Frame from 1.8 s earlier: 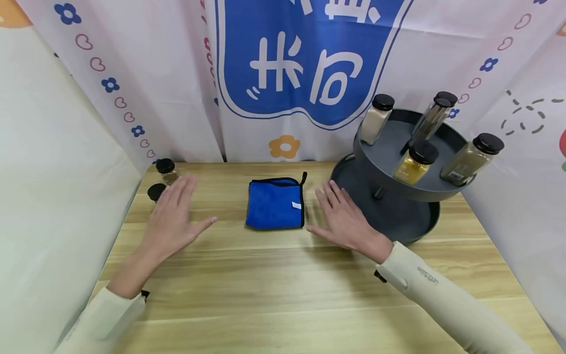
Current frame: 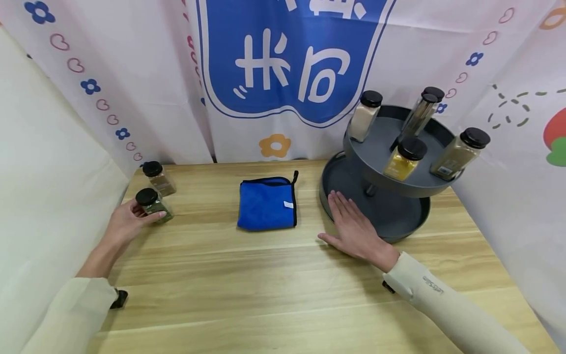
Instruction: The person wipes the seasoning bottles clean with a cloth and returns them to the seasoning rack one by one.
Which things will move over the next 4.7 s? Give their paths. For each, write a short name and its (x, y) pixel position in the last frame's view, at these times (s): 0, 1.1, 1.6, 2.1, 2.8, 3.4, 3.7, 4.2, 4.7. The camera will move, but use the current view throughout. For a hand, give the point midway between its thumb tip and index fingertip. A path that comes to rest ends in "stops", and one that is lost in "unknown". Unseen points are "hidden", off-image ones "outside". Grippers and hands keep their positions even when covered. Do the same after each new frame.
green herb jar with black lid: (153, 206) (210, 227) (235, 249) (242, 256) (243, 257) (243, 257) (243, 257) (242, 257) (243, 251)
left hand: (154, 207) (208, 232) (234, 254) (241, 262) (241, 260) stops

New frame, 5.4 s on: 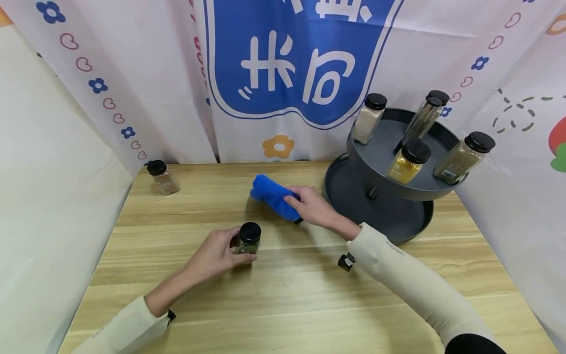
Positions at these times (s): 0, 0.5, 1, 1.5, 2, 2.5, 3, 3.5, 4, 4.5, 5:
green herb jar with black lid: (249, 239) (250, 229) (258, 228) (265, 228) (268, 226) (270, 230) (270, 231) (270, 233) (271, 235) (272, 232) (274, 228)
blue cloth with black trim: (276, 199) (287, 196) (286, 209) (283, 213) (287, 211) (287, 215) (287, 217) (287, 218) (287, 219) (288, 218) (292, 221)
left hand: (247, 247) (242, 242) (244, 235) (245, 239) (246, 237) (245, 237) (246, 240) (246, 241) (246, 242) (247, 241) (258, 236)
right hand: (275, 198) (289, 191) (287, 206) (279, 217) (284, 214) (284, 216) (284, 219) (284, 220) (284, 221) (285, 219) (291, 214)

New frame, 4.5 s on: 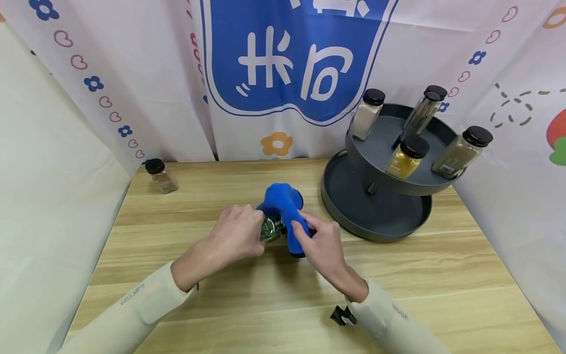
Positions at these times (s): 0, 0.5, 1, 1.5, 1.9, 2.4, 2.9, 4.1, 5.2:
green herb jar with black lid: (272, 229) (273, 225) (267, 222) (263, 230) (263, 235) (260, 238) (258, 239) (264, 222) (270, 224)
blue cloth with black trim: (287, 214) (291, 218) (299, 210) (298, 208) (297, 208) (296, 209) (296, 209) (287, 217) (290, 215)
left hand: (247, 238) (258, 233) (262, 232) (260, 239) (260, 242) (260, 244) (256, 239) (263, 230) (268, 229)
right hand: (285, 216) (290, 211) (301, 204) (301, 201) (300, 202) (299, 202) (299, 202) (288, 210) (285, 216)

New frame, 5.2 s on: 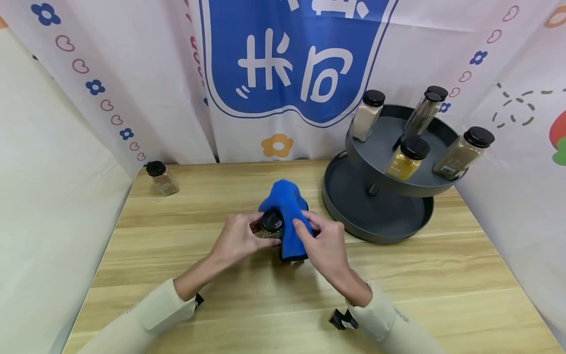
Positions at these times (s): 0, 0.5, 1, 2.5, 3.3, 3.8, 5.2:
green herb jar with black lid: (271, 226) (273, 228) (272, 228) (273, 230) (270, 231) (271, 232) (265, 246)
blue cloth with black trim: (290, 217) (292, 224) (292, 230) (291, 229) (289, 238) (289, 238) (302, 222)
left hand: (269, 231) (271, 233) (270, 233) (271, 235) (269, 237) (269, 237) (262, 251)
right hand: (285, 217) (288, 223) (285, 226) (286, 226) (280, 235) (283, 231) (305, 215)

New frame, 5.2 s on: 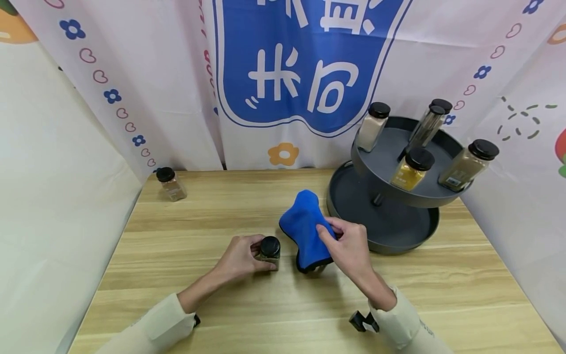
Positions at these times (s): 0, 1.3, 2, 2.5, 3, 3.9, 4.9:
green herb jar with black lid: (270, 253) (275, 253) (277, 251) (280, 245) (280, 242) stops
blue cloth with black trim: (308, 230) (307, 232) (306, 232) (302, 234) (299, 241) (300, 245) (301, 235)
left hand: (267, 258) (270, 256) (275, 257) (278, 251) (279, 246) stops
right hand: (310, 223) (308, 225) (308, 226) (301, 230) (294, 235) stops

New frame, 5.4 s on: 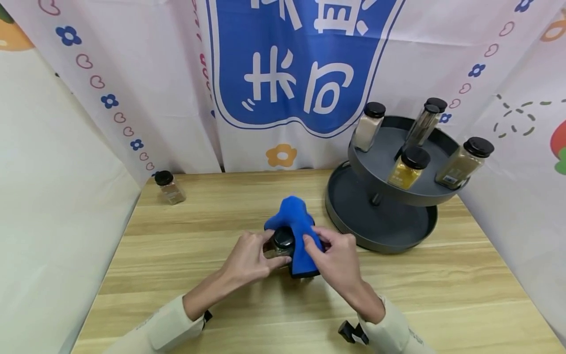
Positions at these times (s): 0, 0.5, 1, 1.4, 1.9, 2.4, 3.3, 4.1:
green herb jar with black lid: (281, 244) (280, 244) (280, 244) (281, 244) (279, 243) (277, 243) (276, 251) (274, 253)
blue cloth with black trim: (300, 233) (298, 229) (298, 229) (299, 241) (297, 257) (303, 244) (310, 235) (310, 237)
right hand: (296, 236) (297, 231) (296, 231) (294, 235) (289, 249) (299, 236) (311, 228) (311, 228)

